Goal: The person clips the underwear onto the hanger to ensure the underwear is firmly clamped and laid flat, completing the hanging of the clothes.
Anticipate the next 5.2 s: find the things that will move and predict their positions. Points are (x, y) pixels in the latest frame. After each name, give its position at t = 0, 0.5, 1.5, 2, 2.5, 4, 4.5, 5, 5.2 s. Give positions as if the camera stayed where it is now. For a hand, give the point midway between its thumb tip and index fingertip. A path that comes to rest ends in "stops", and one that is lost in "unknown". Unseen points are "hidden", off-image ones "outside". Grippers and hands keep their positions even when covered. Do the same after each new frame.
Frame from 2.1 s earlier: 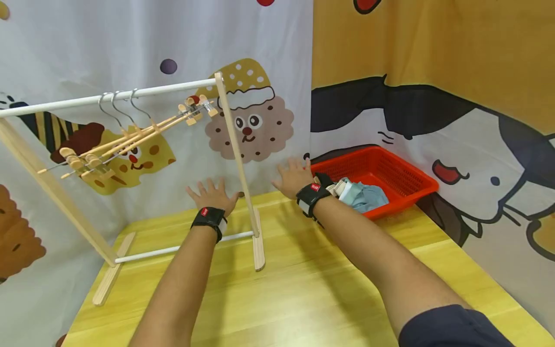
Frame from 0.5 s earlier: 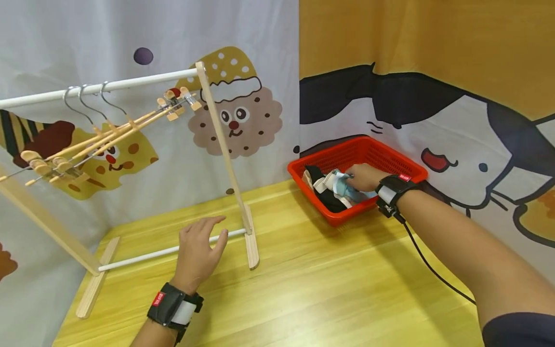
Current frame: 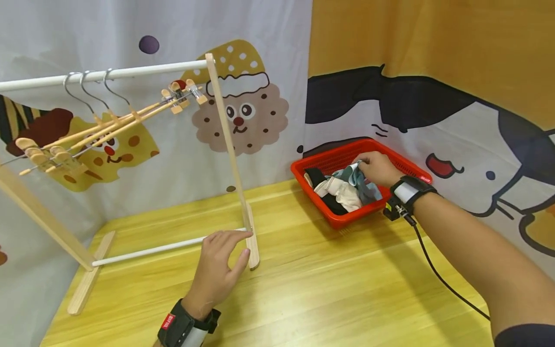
teal boxer briefs: (358, 181) (354, 185) (352, 167) (332, 152) (298, 177) (277, 241) (273, 260) (270, 295) (273, 308)
left hand: (252, 244) (254, 249) (250, 252) (249, 250) (259, 252) (202, 239) (190, 250) (180, 272) (195, 279)
right hand: (360, 165) (357, 173) (368, 128) (351, 95) (312, 104) (313, 197) (326, 223) (338, 241) (327, 247)

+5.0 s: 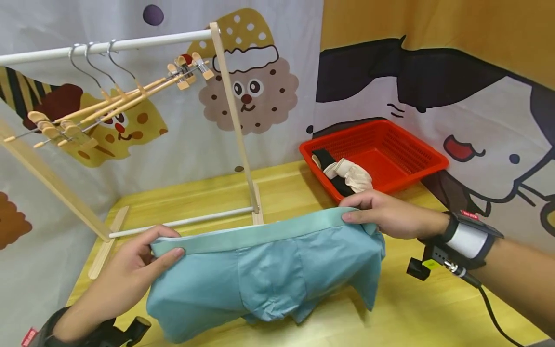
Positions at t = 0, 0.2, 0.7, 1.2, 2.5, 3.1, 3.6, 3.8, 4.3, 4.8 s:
teal boxer briefs: (272, 274) (276, 287) stops
wooden clip hanger: (108, 102) (108, 102) (108, 102) (108, 102) (108, 102) (110, 103) (93, 98) (74, 90) (33, 129) (82, 200)
left hand: (185, 248) (201, 256) (212, 252) (207, 250) (25, 88) (75, 112) (64, 112) (38, 109) outside (56, 221)
right hand: (345, 225) (333, 231) (324, 235) (324, 227) (334, 235) stops

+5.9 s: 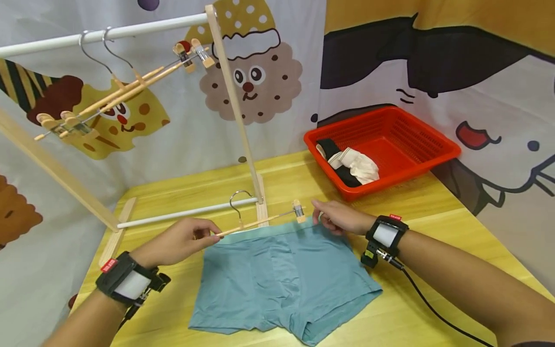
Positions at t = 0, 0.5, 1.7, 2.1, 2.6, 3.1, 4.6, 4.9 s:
wooden clip hanger: (245, 227) (263, 212) stops
left hand: (223, 241) (245, 221) (281, 230) (307, 226) (310, 223) (311, 229) (314, 222) (314, 222)
right hand: (318, 214) (315, 200) (317, 200) (316, 201) (315, 203) stops

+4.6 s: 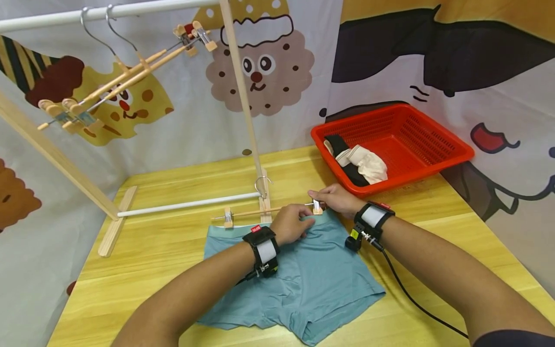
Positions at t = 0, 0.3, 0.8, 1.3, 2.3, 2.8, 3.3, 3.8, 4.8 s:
left hand: (319, 221) (319, 221) (321, 221) (318, 217) (316, 217) (315, 222) (316, 218) (317, 215) (274, 213)

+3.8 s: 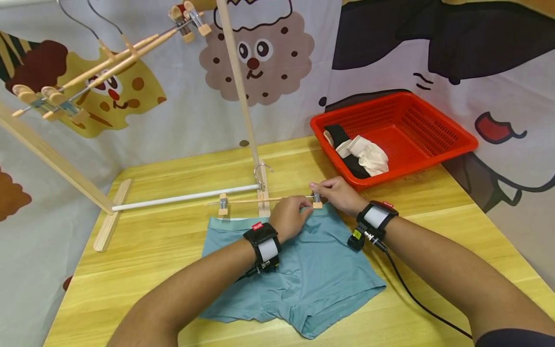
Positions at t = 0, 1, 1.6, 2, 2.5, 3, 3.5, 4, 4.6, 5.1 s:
teal boxer briefs: (289, 270) (284, 267) (278, 269) stops
wooden clip hanger: (265, 200) (268, 207) (265, 209) (242, 213) (238, 211) (234, 207) (257, 206) (250, 206) (240, 205) (236, 207)
left hand: (317, 209) (272, 207) (219, 221) (218, 225) (220, 225) stops
right hand: (318, 194) (315, 196) (301, 197) (248, 208) (237, 209) (226, 204) (232, 205) (227, 204) (227, 202) (222, 202)

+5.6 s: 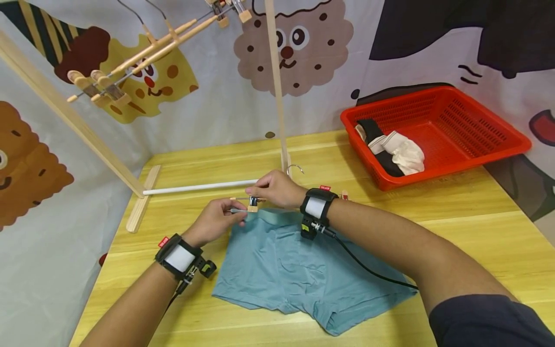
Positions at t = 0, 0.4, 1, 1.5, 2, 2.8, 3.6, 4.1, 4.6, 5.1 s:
wooden clip hanger: (264, 200) (264, 201) (264, 202) (264, 199) (264, 201) (265, 202) (259, 203) (291, 205) (291, 209) (291, 213)
left hand: (249, 214) (250, 213) (250, 212) (250, 212) (251, 212) (251, 209) (251, 212) (253, 214) (263, 205) (268, 224)
right hand: (250, 195) (250, 194) (250, 195) (252, 193) (251, 195) (252, 197) (260, 198) (323, 202) (321, 208) (319, 210)

